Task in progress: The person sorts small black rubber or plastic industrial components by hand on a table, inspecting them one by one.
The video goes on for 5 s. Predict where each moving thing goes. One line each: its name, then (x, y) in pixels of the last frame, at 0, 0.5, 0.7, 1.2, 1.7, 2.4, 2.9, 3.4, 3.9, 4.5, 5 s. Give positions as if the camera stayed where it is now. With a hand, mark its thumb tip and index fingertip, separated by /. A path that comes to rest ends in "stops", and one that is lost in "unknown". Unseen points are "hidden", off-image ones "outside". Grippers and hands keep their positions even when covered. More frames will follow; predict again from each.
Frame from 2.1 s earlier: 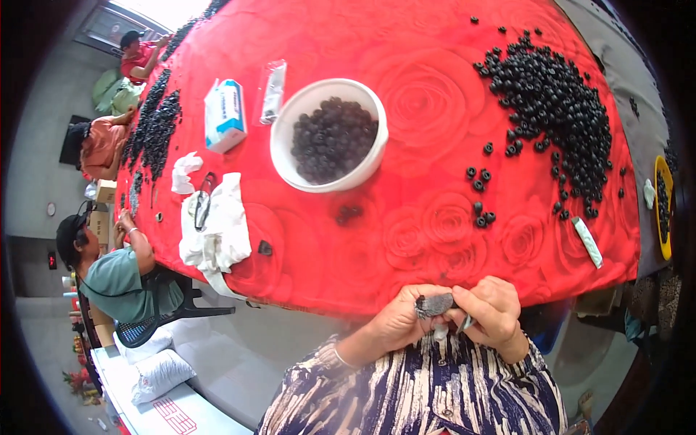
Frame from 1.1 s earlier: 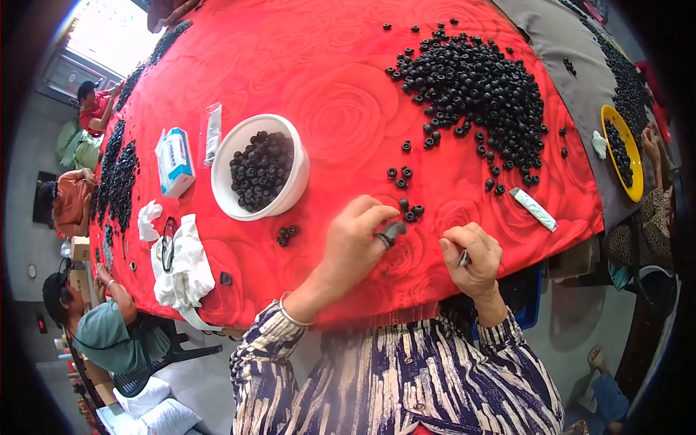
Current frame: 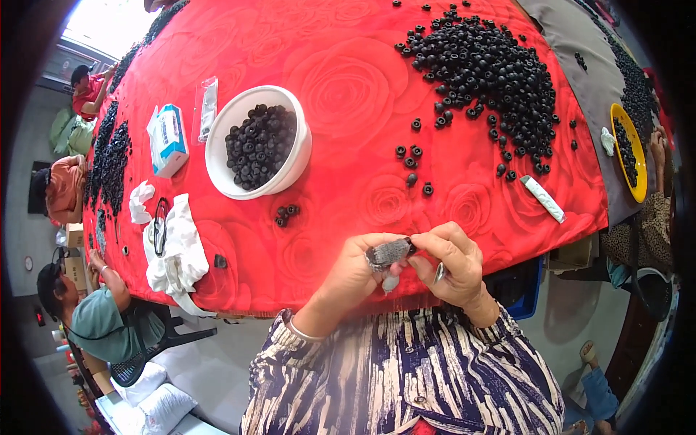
small metal trimming blade: (440, 272) (442, 286) (442, 290) (447, 305) (450, 313) (422, 284) (420, 283) (419, 287) (407, 321) (420, 291) (413, 299)
small black rubber cap: (410, 247) (408, 282) (410, 283) (414, 302) (409, 293) (409, 290) (410, 289) (410, 290) (399, 268) (407, 276) (400, 264)
left hand: (393, 244)/(406, 240) (396, 280)/(409, 280) (398, 277)/(412, 276) (408, 303)/(419, 297) (403, 302)/(416, 290) (404, 301)/(415, 287) (404, 300)/(415, 287) (403, 297)/(417, 289) (395, 280)/(408, 276) (398, 280)/(411, 269) (390, 271)/(403, 259)
right hand: (412, 258)/(416, 239) (409, 291)/(406, 270) (405, 291)/(408, 269) (410, 313)/(406, 287) (418, 305)/(423, 288) (426, 289)/(424, 274) (422, 290)/(423, 274) (424, 293)/(422, 277) (420, 314)/(417, 300) (415, 290)/(412, 264) (409, 287)/(409, 268)

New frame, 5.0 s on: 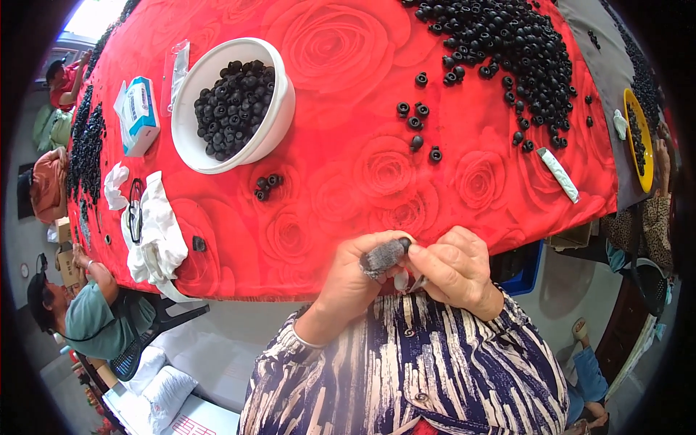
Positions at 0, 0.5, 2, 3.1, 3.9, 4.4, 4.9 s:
small metal trimming blade: (418, 284) (464, 206) (479, 211) (461, 321) (441, 267) (435, 267) (433, 270)
small black rubber cap: (405, 245) (348, 237) hidden hidden hidden hidden hidden
small black rubber cap: (435, 156) (435, 156) (424, 201) (423, 286) (420, 277) stops
left hand: (391, 250)/(406, 235) (352, 247)/(355, 226) (414, 210)/(423, 191) (418, 293)/(431, 277) (412, 287)/(426, 271) stops
right hand: (413, 269)/(415, 249) (455, 202)/(464, 188) (460, 204)/(466, 194) (427, 301)/(430, 287) (440, 275)/(443, 254) (435, 274)/(439, 256) (434, 276)/(437, 256)

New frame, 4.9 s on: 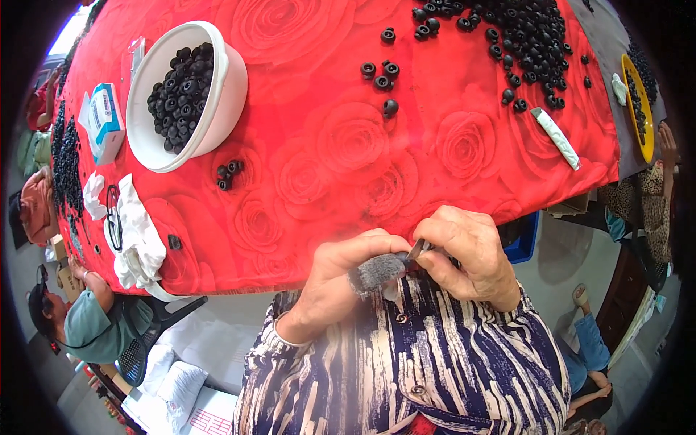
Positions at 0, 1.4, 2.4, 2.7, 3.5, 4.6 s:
small metal trimming blade: (418, 250) (458, 239) (437, 287) (444, 297) (420, 243) (427, 249)
small black rubber cap: (403, 259) (389, 236) (405, 272) (405, 266) (393, 254) (391, 238)
left hand: (391, 267)/(409, 252) (373, 243)/(391, 222) (396, 269)/(406, 265) (397, 272)/(411, 256) (389, 263)/(402, 247) (380, 248)/(396, 232)
right hand: (419, 256)/(420, 234) (427, 258)/(436, 225) (400, 278)/(400, 257) (403, 274)/(402, 254) (423, 252)/(418, 232) (409, 258)/(405, 232)

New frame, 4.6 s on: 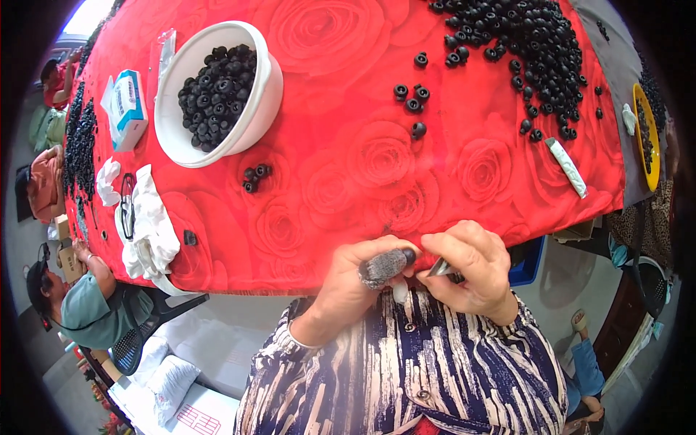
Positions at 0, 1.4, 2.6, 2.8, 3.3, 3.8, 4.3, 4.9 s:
small metal trimming blade: (442, 268) (476, 202) (452, 285) (458, 305) (457, 326) (452, 265) (428, 264) (428, 273)
small black rubber cap: (419, 129) (419, 129) (415, 280) (419, 293) (423, 290) (411, 270) (415, 273) (417, 279)
left hand: (397, 264)/(413, 250) (394, 138)/(387, 124) (401, 272)/(413, 260) (408, 285)/(420, 273) (414, 298)/(427, 284) (404, 282)/(417, 263) (405, 283)/(421, 265) (406, 288)/(423, 273)
right hand: (424, 276)/(424, 251) (460, 187)/(469, 179) (414, 287)/(412, 259) (414, 295)/(415, 275) (428, 304)/(425, 290) (440, 281)/(440, 254) (428, 270)/(429, 253) (429, 277)/(429, 260)

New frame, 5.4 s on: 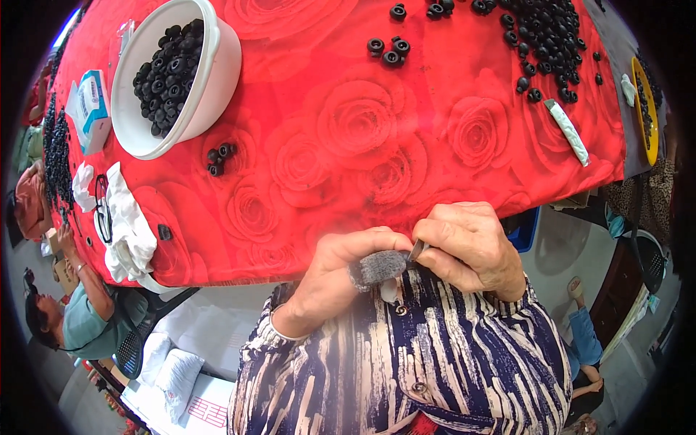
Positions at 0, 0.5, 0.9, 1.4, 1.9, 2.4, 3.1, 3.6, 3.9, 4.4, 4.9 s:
small metal trimming blade: (418, 251) (458, 252) (442, 278) (455, 273) (485, 202) (471, 177) (494, 173) (480, 170) (484, 169) (458, 173) (467, 164)
small black rubber cap: (406, 259) (402, 237) (416, 248) (408, 230) hidden hidden hidden hidden hidden hidden hidden
left hand: (395, 261)/(413, 249) (384, 244)/(405, 222) (394, 246)/(423, 235) (393, 241)/(404, 222) (138, 136)/(120, 113) outside outside unknown
right hand: (421, 257)/(423, 240) (418, 264)/(428, 228) (423, 260)/(415, 237) (427, 235)/(438, 233) (461, 165)/(473, 166) (450, 153)/(463, 151) (467, 148)/(474, 146) (459, 153)/(468, 148) (459, 151)/(469, 145) (445, 156)/(456, 152) (448, 151)/(461, 148)

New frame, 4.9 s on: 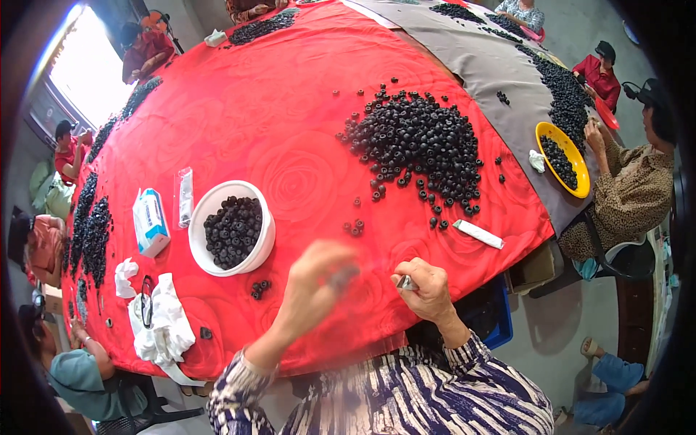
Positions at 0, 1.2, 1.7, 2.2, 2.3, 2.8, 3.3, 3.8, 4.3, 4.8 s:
small metal trimming blade: (406, 283) (409, 283) (412, 277) (414, 280) (411, 281) (409, 302) (397, 319) (408, 339) (407, 347) (401, 340)
small black rubber cap: hidden hidden (310, 285) (307, 284) (306, 286) (365, 309) (367, 320) (372, 325) (371, 321) (370, 315)
handful of black rubber caps: hidden (365, 247) (346, 256) stops
left hand: (353, 272)/(356, 255) (364, 273)/(358, 241) (318, 309)/(294, 276) (311, 294)/(304, 278) (311, 293)/(305, 275) (352, 310)/(364, 302) (365, 326)/(372, 318) (365, 331)/(378, 324) (371, 329)/(381, 316) (368, 323)/(378, 312)
right hand: (393, 279)/(398, 274) (397, 279)/(399, 273) (398, 278)/(401, 268) (398, 281)/(401, 273) (397, 279)/(400, 273) (380, 311)/(375, 291) (368, 331)/(359, 309) (371, 336)/(368, 317) (378, 335)/(373, 319) (374, 333)/(372, 314)

